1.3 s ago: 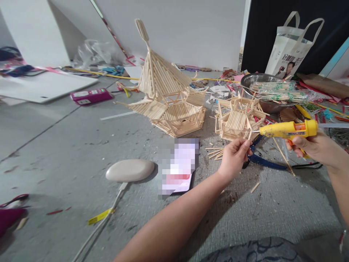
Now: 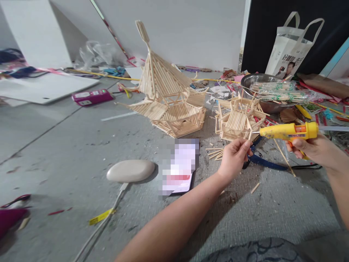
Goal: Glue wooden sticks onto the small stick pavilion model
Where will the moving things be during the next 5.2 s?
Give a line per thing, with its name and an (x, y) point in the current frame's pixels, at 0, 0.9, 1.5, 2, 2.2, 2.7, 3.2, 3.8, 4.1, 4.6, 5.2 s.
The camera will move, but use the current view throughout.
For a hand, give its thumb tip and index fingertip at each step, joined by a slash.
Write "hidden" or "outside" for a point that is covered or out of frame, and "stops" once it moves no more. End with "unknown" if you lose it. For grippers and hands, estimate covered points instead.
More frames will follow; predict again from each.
short wooden stick: (249, 136) (244, 133) (249, 130) (252, 126) (252, 125) (251, 125) (249, 124) (248, 122) (248, 123) (247, 122) (244, 122)
left hand: (252, 141)/(251, 148) (244, 134)/(243, 143) (246, 132)/(243, 140) (251, 134)/(248, 138) (250, 132)/(247, 136) (248, 132)/(247, 134) (247, 135)/(249, 134) (243, 133)/(243, 137) stops

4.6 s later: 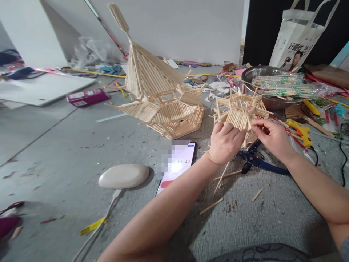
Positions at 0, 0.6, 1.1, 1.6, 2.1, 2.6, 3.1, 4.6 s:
left hand: (244, 133)/(243, 137) (244, 134)/(242, 138) (244, 133)/(244, 135) (243, 135)/(243, 132) stops
right hand: (252, 128)/(249, 128) (248, 131)/(243, 127) (248, 131)/(244, 126) (249, 131)/(245, 126) (250, 132)/(245, 125) (249, 131)/(246, 126) (249, 130)/(245, 125) (249, 133)/(245, 121)

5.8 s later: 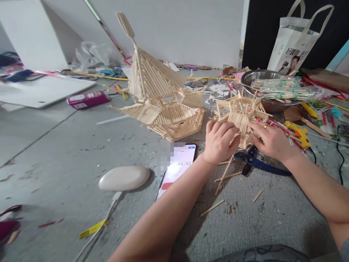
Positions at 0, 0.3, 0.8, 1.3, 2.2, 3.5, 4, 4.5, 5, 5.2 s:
left hand: (239, 135)/(240, 132) (236, 137)/(241, 134) (230, 133)/(235, 129) (239, 139)/(244, 133) (246, 134)/(244, 131) (241, 134)/(244, 133) (241, 134)/(244, 133) (243, 134)/(244, 133) (243, 134)/(245, 132) (243, 135)/(248, 129)
right hand: (252, 135)/(247, 125) (252, 137)/(250, 135) (250, 137)/(249, 130) stops

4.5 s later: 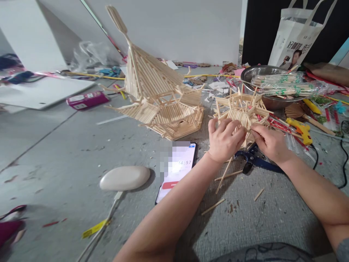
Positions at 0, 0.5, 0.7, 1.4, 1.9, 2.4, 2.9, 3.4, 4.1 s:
long wooden stick: (224, 175) (224, 175) (224, 175) (224, 175) (224, 175) (224, 175) (232, 168) (252, 187) (252, 155)
left hand: (243, 132)/(244, 131) (244, 132)/(245, 130) (244, 133)/(248, 127) (245, 130)/(246, 125) (238, 149)/(234, 154) (230, 168)/(226, 167) (223, 168)/(222, 172) (252, 182)/(248, 188) (238, 172)/(234, 179)
right hand: (254, 134)/(249, 129) (254, 134)/(249, 129) (253, 134)/(248, 129) (255, 134)/(250, 127) (260, 140)/(265, 145) (257, 159)/(257, 159) (257, 160)/(255, 160) (260, 160)/(259, 162) (261, 188)/(262, 184)

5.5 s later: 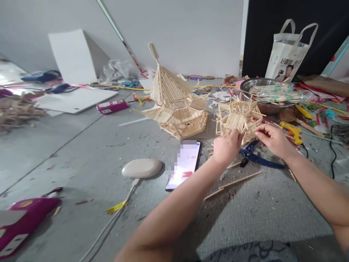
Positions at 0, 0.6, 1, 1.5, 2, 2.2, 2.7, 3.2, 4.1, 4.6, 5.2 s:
right hand: (255, 134)/(253, 134) (250, 133)/(245, 130) (247, 133)/(242, 128) (247, 133)/(242, 128) (245, 132)/(242, 128) (245, 132)/(242, 128) (246, 133)/(245, 125) (246, 133)/(244, 122) (249, 134)/(247, 124) (248, 134)/(243, 124) (247, 133)/(241, 125)

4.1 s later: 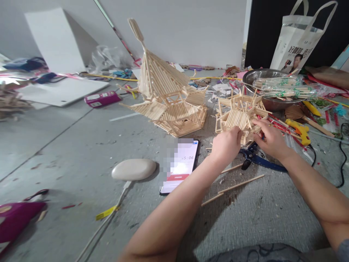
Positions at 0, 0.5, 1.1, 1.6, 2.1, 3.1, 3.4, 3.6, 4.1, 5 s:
left hand: (240, 133)/(237, 136) (240, 132)/(236, 135) (244, 134)/(238, 139) (245, 134)/(238, 138) (246, 132)/(239, 138) (246, 132)/(236, 139) (247, 131)/(235, 139) (248, 132)/(236, 139) (248, 132)/(236, 138) (245, 134)/(246, 140)
right hand: (253, 134)/(251, 122) (252, 134)/(247, 123) (251, 133)/(244, 124) (249, 132)/(244, 123) (250, 133)/(244, 123) (251, 133)/(244, 123) (251, 133)/(245, 123) (251, 133)/(245, 123) (252, 134)/(245, 123) (260, 133)/(255, 121)

